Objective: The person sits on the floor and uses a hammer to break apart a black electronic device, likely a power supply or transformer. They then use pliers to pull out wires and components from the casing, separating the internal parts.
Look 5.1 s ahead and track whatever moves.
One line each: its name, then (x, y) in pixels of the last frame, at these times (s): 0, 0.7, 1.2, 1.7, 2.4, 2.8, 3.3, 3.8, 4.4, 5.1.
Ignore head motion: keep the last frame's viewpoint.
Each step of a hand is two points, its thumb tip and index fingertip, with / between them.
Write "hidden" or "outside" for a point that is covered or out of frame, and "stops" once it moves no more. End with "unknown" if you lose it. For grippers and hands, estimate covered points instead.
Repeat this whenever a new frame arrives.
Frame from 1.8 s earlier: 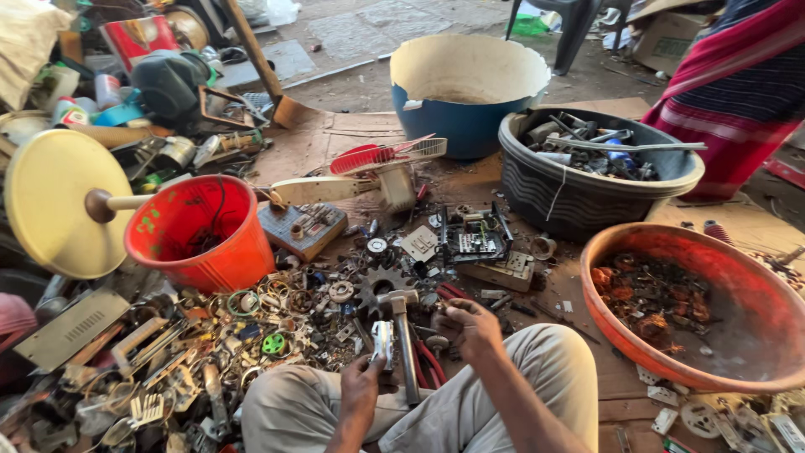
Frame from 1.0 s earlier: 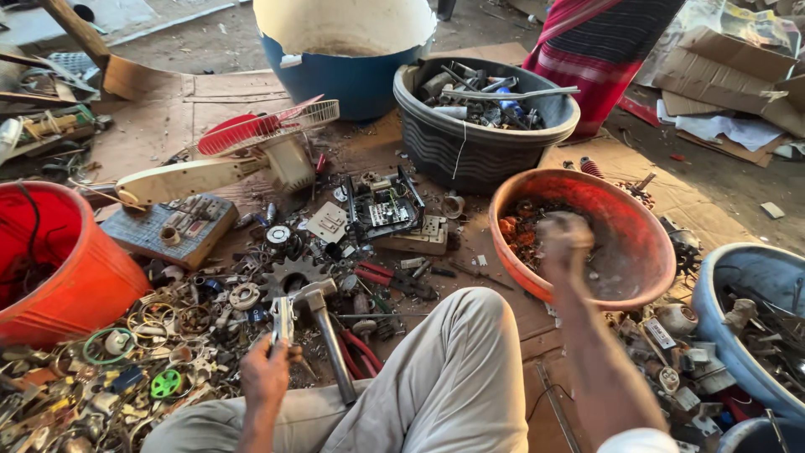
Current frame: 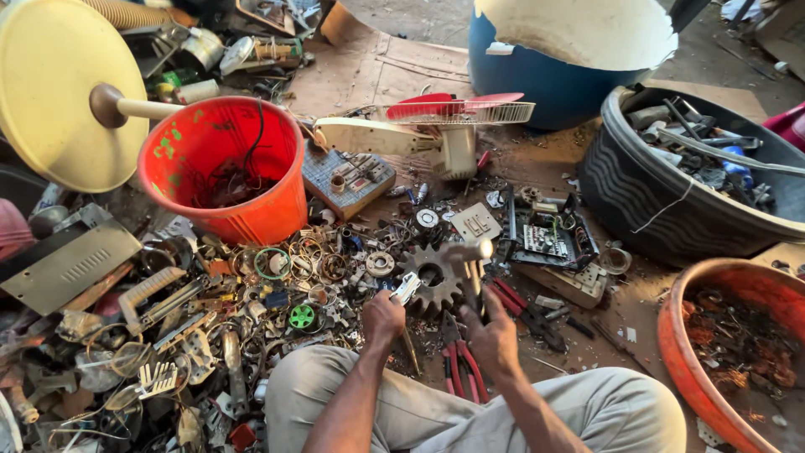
metal hammer: (472, 279) (441, 291) (429, 291) (433, 282) (429, 285) (436, 289) (441, 296) (434, 292) stops
left hand: (397, 299)/(391, 300) (384, 300)/(389, 310) (379, 299)/(383, 306) (381, 293)/(384, 296) (389, 299)/(385, 307) (398, 293)/(391, 295) (395, 296)/(388, 295) (398, 292)/(392, 298) (396, 298)/(387, 301) (404, 298)/(392, 298)
right hand: (465, 307)/(478, 282) (438, 315)/(452, 297) (432, 318)/(438, 295) (431, 311)/(445, 294) (430, 315)/(442, 293) (436, 317)/(448, 296) (447, 328)/(456, 303) (437, 322)/(449, 297) (436, 317)/(448, 286) (438, 320)/(445, 296)

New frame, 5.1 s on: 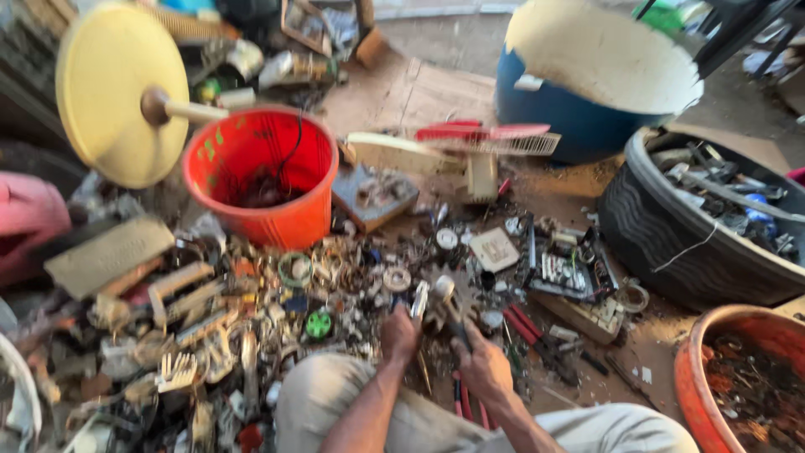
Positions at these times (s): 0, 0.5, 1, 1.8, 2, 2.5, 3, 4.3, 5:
metal hammer: (453, 312) (459, 310) (456, 322) (484, 305) (445, 325) (452, 316) (447, 321) (454, 309) (468, 343)
right hand: (455, 342)/(463, 319) (461, 341)/(467, 319) (458, 350)/(468, 326) (472, 327)/(492, 303) (452, 352)/(461, 323) (453, 345)/(462, 329) (449, 350)/(461, 330) (457, 342)/(469, 315) (463, 352)/(463, 342)

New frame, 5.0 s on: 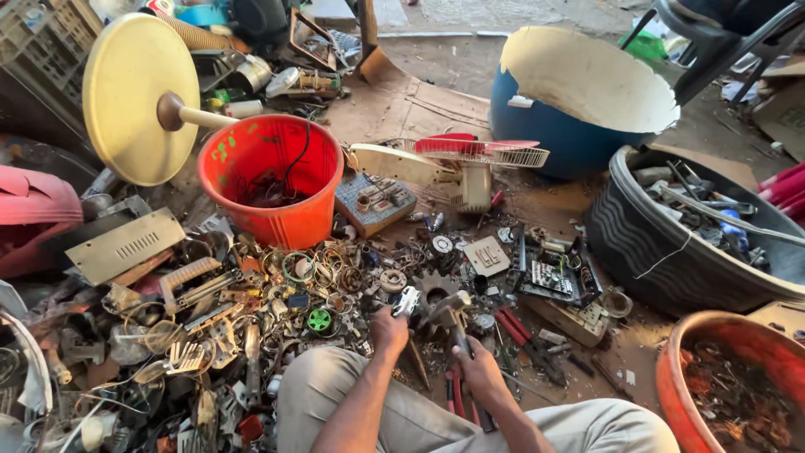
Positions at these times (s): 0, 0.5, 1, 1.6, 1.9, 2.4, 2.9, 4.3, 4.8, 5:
metal hammer: (460, 340) (450, 318) (440, 311) (450, 317) (448, 315) (449, 315) (438, 316) (442, 332) stops
small silver metal component: (405, 302) (416, 303) (414, 312) (415, 309) (415, 309) (416, 305) (409, 313) hidden hidden (744, 248)
left hand: (405, 310)/(399, 310) (405, 307)/(408, 316) (405, 308)/(404, 316) (403, 304)/(404, 311) (403, 305)/(404, 312) (403, 302)/(405, 310) (402, 310)/(403, 315) (405, 331)/(392, 312) (407, 338)/(397, 321) (410, 339)/(399, 344)
right hand: (455, 348)/(456, 339) (446, 350)/(459, 326) (440, 337)/(452, 313) (445, 347)/(461, 322) (446, 345)/(459, 320) (444, 340)/(458, 313) (437, 339)/(446, 315) (634, 277)/(639, 270) (515, 370)/(517, 348) (524, 364)/(527, 342)

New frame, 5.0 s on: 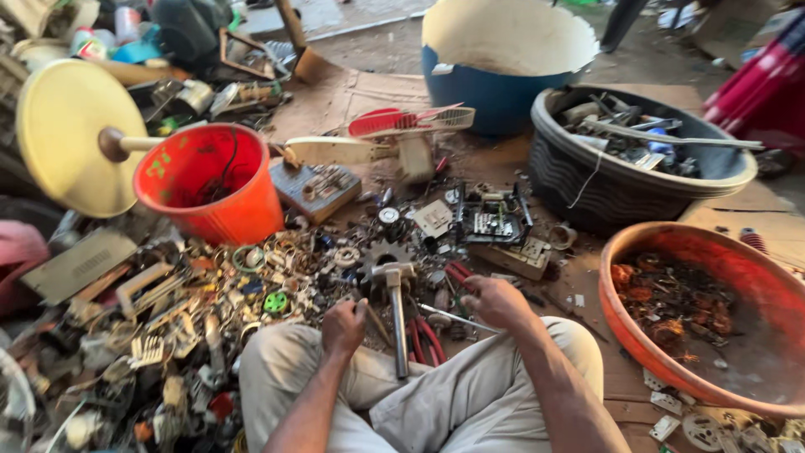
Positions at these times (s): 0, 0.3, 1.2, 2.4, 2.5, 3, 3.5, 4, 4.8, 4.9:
black electronic device casing with transformer: (492, 218) (492, 218) (493, 213) (456, 278) (459, 284) (464, 290) (471, 294) (461, 273) (444, 274) (444, 274)
green circuit board with wires: (492, 223) (492, 223) (493, 220) (478, 290) (477, 294) (474, 304) (464, 343) (478, 392) (353, 353) (309, 382)
left hand: (365, 301)/(357, 307) (392, 305)/(384, 295) (468, 212)/(455, 221) (434, 303)/(420, 292) (437, 303)/(420, 293) (439, 290)/(422, 300) (443, 291)/(425, 299) (437, 278)/(422, 287) (342, 391)/(353, 345) (328, 399)/(327, 363)
right hand: (464, 298)/(467, 280) (483, 266)/(492, 253) (564, 243)/(564, 238) (477, 279)/(471, 262) (460, 298)/(464, 276) (469, 328)/(460, 305) (466, 363)/(461, 330) (527, 426)/(528, 380) (345, 386)/(337, 326) (325, 406)/(321, 334)

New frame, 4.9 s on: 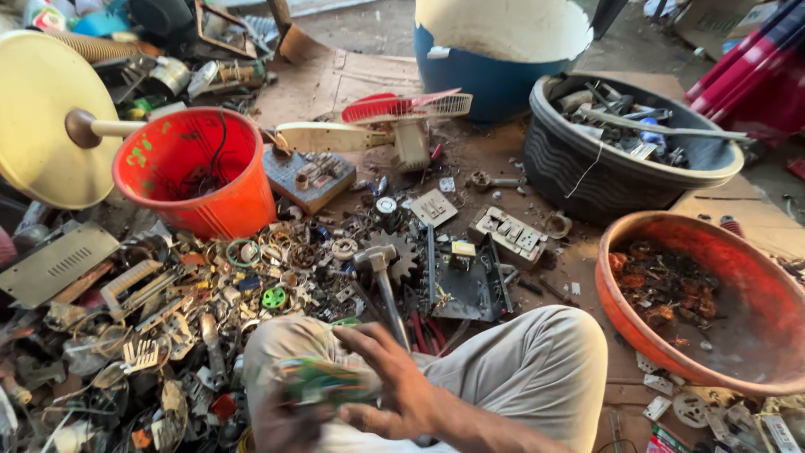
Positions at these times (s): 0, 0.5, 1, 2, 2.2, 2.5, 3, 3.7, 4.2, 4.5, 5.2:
black electronic device casing with transformer: (465, 278) (465, 278) (468, 278) (432, 223) (423, 244) (414, 265) (394, 269) (359, 232) (388, 243) (404, 244) (375, 230)
left hand: (341, 399)/(336, 361) (335, 377)/(312, 350) (301, 360)/(280, 333) (376, 262)/(378, 252) (380, 256)/(382, 247) (347, 245)/(311, 221) (328, 261)/(329, 276) (355, 258)/(324, 261) (379, 295)/(379, 286) (403, 321)/(397, 302) (360, 277)/(343, 256)
right hand: (348, 414)/(341, 340) (407, 347)/(401, 332) (469, 260)/(481, 254) (440, 273)/(422, 254) (433, 293)/(415, 268) (424, 323)/(407, 295) (406, 337)/(399, 312) (421, 263)/(430, 240) (425, 277)/(414, 286) (427, 279)/(426, 282) (418, 282)/(420, 260)

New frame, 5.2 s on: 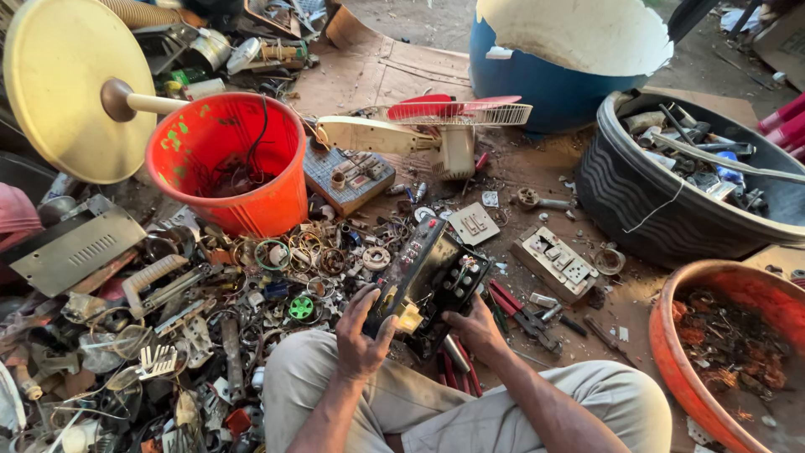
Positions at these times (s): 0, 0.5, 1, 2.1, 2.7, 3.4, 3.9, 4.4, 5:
metal hammer: (454, 352) (454, 352) (454, 352) (454, 352) (511, 319) (555, 269) (584, 274) (536, 270) (480, 311)
black electronic device casing with transformer: (428, 287) (416, 286) (407, 282) (412, 286) (383, 276) (389, 285) (387, 287) (383, 278) (391, 281)
left hand: (393, 316)/(375, 290) (368, 287)/(369, 282) (353, 283)/(356, 279) (366, 292)/(370, 284) (340, 280)/(341, 277) (356, 281)/(346, 300) (355, 283)/(349, 310) (352, 280)/(349, 308) (363, 289)/(361, 295)
right hand: (449, 316)/(452, 290) (464, 284)/(453, 286) (457, 283)/(456, 281) (461, 296)/(465, 281) (473, 335)/(482, 342) (482, 307)/(484, 314) (491, 303)/(489, 308) (479, 307)/(479, 314) (442, 354)/(443, 359)

